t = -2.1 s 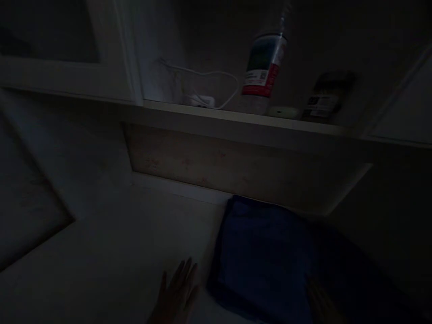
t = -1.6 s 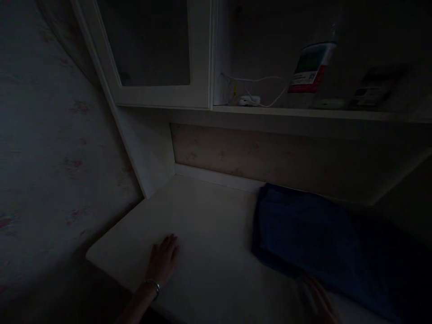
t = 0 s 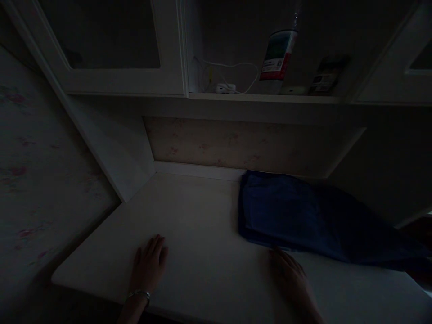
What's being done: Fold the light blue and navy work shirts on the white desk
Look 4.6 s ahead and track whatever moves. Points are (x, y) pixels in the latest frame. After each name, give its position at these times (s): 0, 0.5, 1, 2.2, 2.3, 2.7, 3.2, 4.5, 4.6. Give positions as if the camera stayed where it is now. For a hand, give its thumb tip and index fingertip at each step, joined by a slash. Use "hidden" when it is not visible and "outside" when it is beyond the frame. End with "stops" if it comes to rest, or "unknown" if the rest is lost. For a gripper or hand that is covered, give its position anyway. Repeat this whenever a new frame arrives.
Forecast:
light blue work shirt with thin stripes: (282, 212) (282, 212) (282, 212) (283, 210) (291, 220) (289, 237) (304, 282) (164, 237) (162, 236)
left hand: (163, 251)/(164, 239) (163, 252)/(163, 239) (181, 253)/(183, 245) (261, 226)/(267, 228) (253, 234)/(261, 238) (248, 220)/(245, 221) (245, 304)/(243, 313) (143, 196)/(146, 189) (161, 199)/(162, 192)
right hand: (276, 263)/(270, 253) (276, 265)/(270, 253) (297, 255)/(291, 240) (331, 256)/(314, 243) (335, 264)/(319, 250) (358, 244)/(357, 240) outside (213, 209)/(213, 201) (204, 220)/(204, 206)

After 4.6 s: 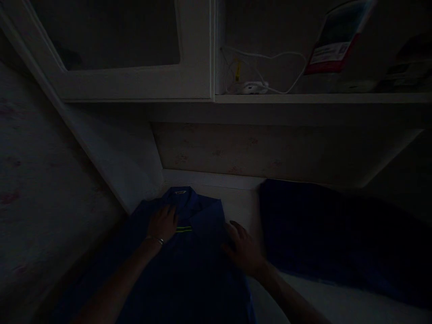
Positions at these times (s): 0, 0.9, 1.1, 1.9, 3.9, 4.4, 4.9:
light blue work shirt with thin stripes: (177, 263) (183, 223) (187, 224) (236, 197) stops
navy work shirt with wide reflective stripe: (317, 229) (317, 229) (332, 231) (392, 319) outside outside (144, 289)
left hand: (174, 217)/(174, 208) (184, 196)/(185, 192) (186, 197)/(187, 192) (250, 263)/(240, 250) (257, 291)/(247, 276) outside/(108, 316) (43, 171)/(41, 165)
right hand: (226, 246)/(224, 226) (309, 274)/(306, 259) (307, 268)/(302, 257) outside unknown

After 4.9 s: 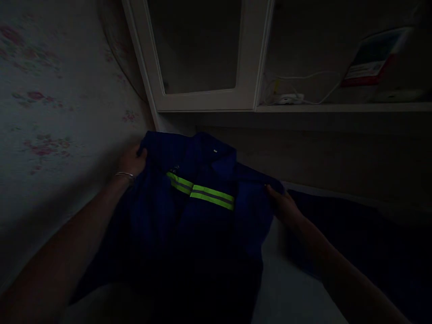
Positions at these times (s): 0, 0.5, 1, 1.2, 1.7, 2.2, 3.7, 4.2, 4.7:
navy work shirt with wide reflective stripe: (196, 229) (205, 233) (208, 231) (214, 226) (216, 212) stops
navy work shirt with wide reflective stripe: (344, 234) (344, 234) (344, 234) (344, 234) (344, 234) (376, 243) outside outside outside
left hand: (148, 149)/(145, 147) (212, 208)/(209, 200) (223, 193)/(215, 187) (228, 192)/(221, 184) (224, 174)/(220, 172) (266, 212)/(264, 213) (318, 273)/(309, 283) (320, 248)/(318, 247) (319, 265)/(316, 259)
right hand: (264, 185)/(262, 184) (237, 232)/(237, 220) unknown

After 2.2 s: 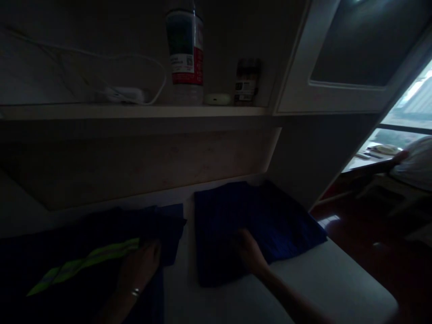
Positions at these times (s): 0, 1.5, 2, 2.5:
navy work shirt with wide reflective stripe: (246, 227) (281, 293) (283, 291) outside
left hand: (168, 246)/(169, 244) (217, 304)/(215, 317) (218, 259)/(219, 254) (212, 304)/(214, 284)
right hand: (236, 237)/(235, 230) (354, 265)/(344, 263) (303, 227)/(298, 226) (288, 263)/(289, 261)

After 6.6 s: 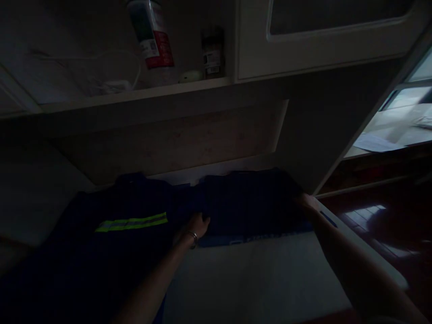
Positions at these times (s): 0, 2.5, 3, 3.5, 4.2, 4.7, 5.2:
navy work shirt with chest logo: (250, 205) hidden hidden (126, 244) (103, 283) (107, 278) (107, 269)

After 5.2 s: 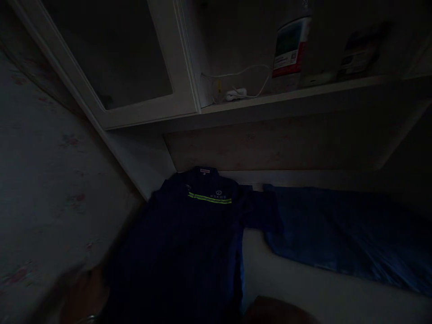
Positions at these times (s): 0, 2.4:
light blue work shirt with thin stripes: (341, 232) outside
left hand: (114, 276)/(116, 265) (321, 265)/(319, 265)

